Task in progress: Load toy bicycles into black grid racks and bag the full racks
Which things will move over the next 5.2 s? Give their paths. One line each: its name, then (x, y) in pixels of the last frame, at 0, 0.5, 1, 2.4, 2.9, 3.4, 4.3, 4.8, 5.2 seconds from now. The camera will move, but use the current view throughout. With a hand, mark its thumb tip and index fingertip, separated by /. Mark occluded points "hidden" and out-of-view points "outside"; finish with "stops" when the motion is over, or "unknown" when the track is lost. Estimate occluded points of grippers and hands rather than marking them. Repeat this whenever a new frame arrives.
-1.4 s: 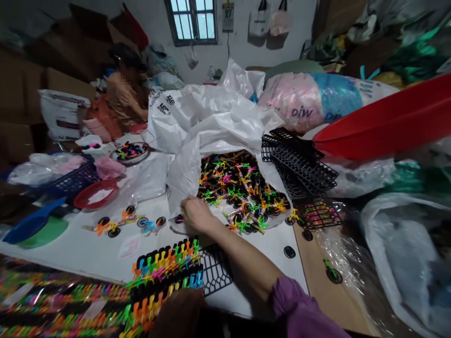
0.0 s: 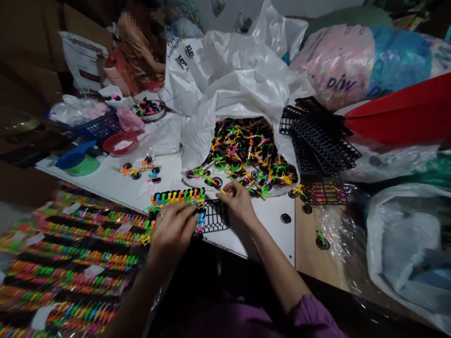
green toy bicycle: (220, 188) (213, 195) (211, 199) (208, 191) (208, 191) (208, 191) hidden hidden hidden
green and yellow toy bicycle: hidden hidden hidden hidden (218, 159) (224, 182) (260, 240) (252, 241) (245, 241)
small black toy wheel: (285, 218) (285, 218) (285, 218) hidden hidden hidden (295, 221) (273, 235) (260, 241)
left hand: (198, 215)/(199, 208) (205, 203)/(210, 203) (211, 204)/(210, 196) (205, 202)/(211, 200) (205, 199)/(210, 200) (241, 208)/(243, 208) (271, 244)/(260, 227) (262, 247)/(252, 236) (252, 241)/(246, 240)
right hand: (216, 197)/(220, 194) (214, 203)/(214, 202) (213, 206)/(209, 206) (223, 164)/(220, 162) (230, 165)/(223, 156) (231, 179)/(228, 177) (289, 228)/(287, 219) (274, 238)/(268, 229) (264, 243)/(260, 236)

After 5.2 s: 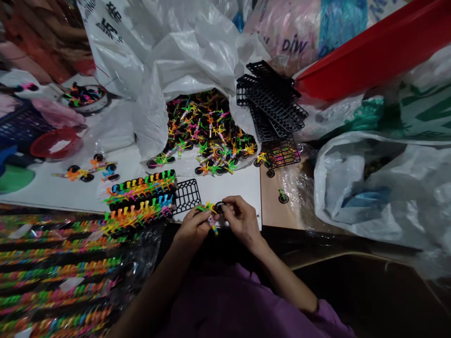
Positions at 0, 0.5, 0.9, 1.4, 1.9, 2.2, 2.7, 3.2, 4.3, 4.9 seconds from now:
green and yellow toy bicycle: (207, 211) (202, 226) (203, 221) (199, 241) (186, 227) (180, 227) (173, 224) (177, 224) (176, 232) (180, 233)
small black toy wheel: (219, 207) (212, 220) (212, 217) (205, 231) (199, 219) (189, 219) (186, 215) (186, 217) (188, 225) (190, 226)
left hand: (213, 209)/(210, 210) (218, 227)/(215, 225) unknown
right hand: (223, 208)/(221, 204) (216, 215)/(213, 212) (218, 215)/(215, 211) (210, 227)/(207, 224) (203, 218)/(201, 214) (193, 221)/(191, 216) (193, 217)/(189, 211) (194, 216)/(190, 211) (203, 228)/(189, 222) (205, 234)/(189, 228)

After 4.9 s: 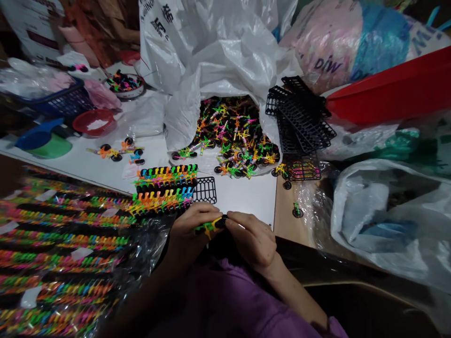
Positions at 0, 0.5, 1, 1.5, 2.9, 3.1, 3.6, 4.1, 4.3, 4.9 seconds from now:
green and yellow toy bicycle: (209, 226) (205, 222) (206, 220) (206, 229) (203, 225) (210, 208) (197, 197) (195, 193) (196, 197) hidden
small black toy wheel: (221, 222) (217, 219) (217, 218) (213, 228) (215, 225) (221, 214) hidden hidden hidden hidden
left hand: (220, 227)/(223, 218) (218, 223)/(214, 219) (220, 222)/(215, 218) (216, 232)/(211, 227) (214, 226)/(211, 230) (196, 214)/(194, 200) (193, 206)/(199, 197) (198, 201)/(199, 200) (194, 208)/(198, 207) (187, 196)/(187, 187)
right hand: (233, 232)/(222, 223) (230, 230)/(218, 222) (229, 225)/(219, 219) (220, 227)/(215, 226) (209, 245)/(219, 248) (209, 225)/(216, 227) (202, 204)/(198, 202) (199, 203)/(198, 201) (199, 208)/(198, 207) (219, 160)/(216, 156)

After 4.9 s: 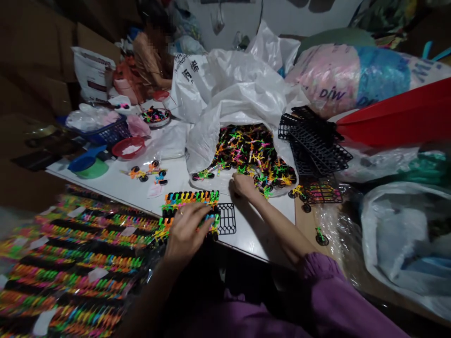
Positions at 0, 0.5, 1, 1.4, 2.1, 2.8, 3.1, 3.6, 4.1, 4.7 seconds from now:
black grid rack with rows of toy bicycles: (198, 216) (200, 217) (202, 219) (197, 219) (201, 222) (190, 211) (193, 211) (196, 210) (196, 214) (199, 214)
orange toy bicycle: hidden (250, 207) (234, 204) (229, 203) (223, 202) hidden hidden hidden hidden hidden
green and yellow toy bicycle: hidden hidden hidden hidden hidden (223, 181) (231, 210) (220, 214) hidden hidden
orange and pink toy bicycle: hidden hidden (262, 195) (262, 195) (262, 195) (262, 195) (262, 195) (262, 195) (262, 195) (244, 198)
left hand: (213, 218)/(213, 209) (220, 205)/(219, 205) (222, 206)/(225, 205) (224, 204)/(224, 197) (224, 209)/(227, 207) (213, 197)/(215, 197) (216, 194)/(217, 194) (221, 217)/(222, 206) (222, 226)/(225, 221) (222, 227)/(226, 220)
right hand: (237, 182)/(235, 178) (261, 217)/(260, 214) (240, 212)/(244, 212) (226, 208)/(224, 205) (225, 209)/(221, 208) (231, 185)/(230, 184) (224, 212)/(224, 211) (225, 221)/(220, 218) (247, 213)/(245, 208) (239, 212)/(240, 211)

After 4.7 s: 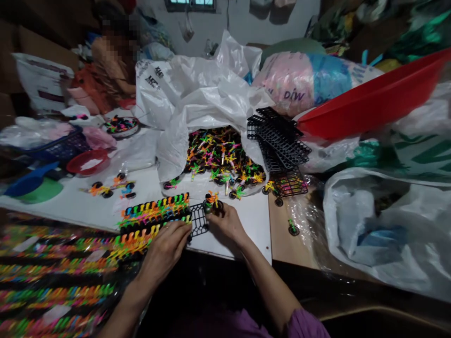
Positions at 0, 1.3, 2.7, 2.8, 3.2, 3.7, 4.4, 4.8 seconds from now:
orange and pink toy bicycle: (213, 201) (189, 198) hidden hidden hidden hidden hidden hidden
green toy bicycle: hidden (220, 196) (203, 219) (195, 225) (194, 220) (191, 221) hidden hidden
blue and green toy bicycle: hidden hidden hidden hidden hidden hidden (216, 193) (208, 206)
left hand: (188, 234)/(193, 227) (192, 203)/(194, 201) (190, 201)/(192, 201) (187, 204)/(190, 202) (195, 233)/(199, 227) (192, 232)/(198, 227) (194, 209)/(196, 206) (198, 210)/(201, 206)
right hand: (209, 216)/(212, 215) (194, 208)/(191, 206) (199, 231)/(200, 227) (200, 232)/(198, 230) (198, 233)/(195, 231) (198, 233)/(194, 230) (223, 200)/(225, 199) (201, 211)/(202, 211)

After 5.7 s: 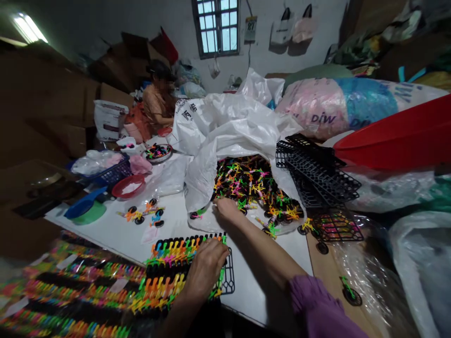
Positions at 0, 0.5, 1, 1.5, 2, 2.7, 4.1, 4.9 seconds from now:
pink toy bicycle: hidden (236, 212) (243, 233) (230, 262) (223, 258) (225, 263) hidden hidden
green and yellow toy bicycle: hidden hidden (236, 226) (236, 226) (236, 226) (233, 226) (241, 250) (248, 246)
left hand: (227, 250)/(229, 254) (227, 248)/(227, 249) (223, 237)/(221, 238) (226, 279)/(230, 267) (229, 275)/(231, 266) (224, 283)/(229, 276) (241, 250)/(233, 231) (224, 247)/(226, 243)
right hand: (218, 208)/(216, 206) (234, 223)/(236, 221) (249, 238)/(252, 238) (229, 271)/(226, 269) (226, 271)/(222, 273) (233, 231)/(231, 228) (241, 258)/(240, 252) (235, 246)/(234, 244)

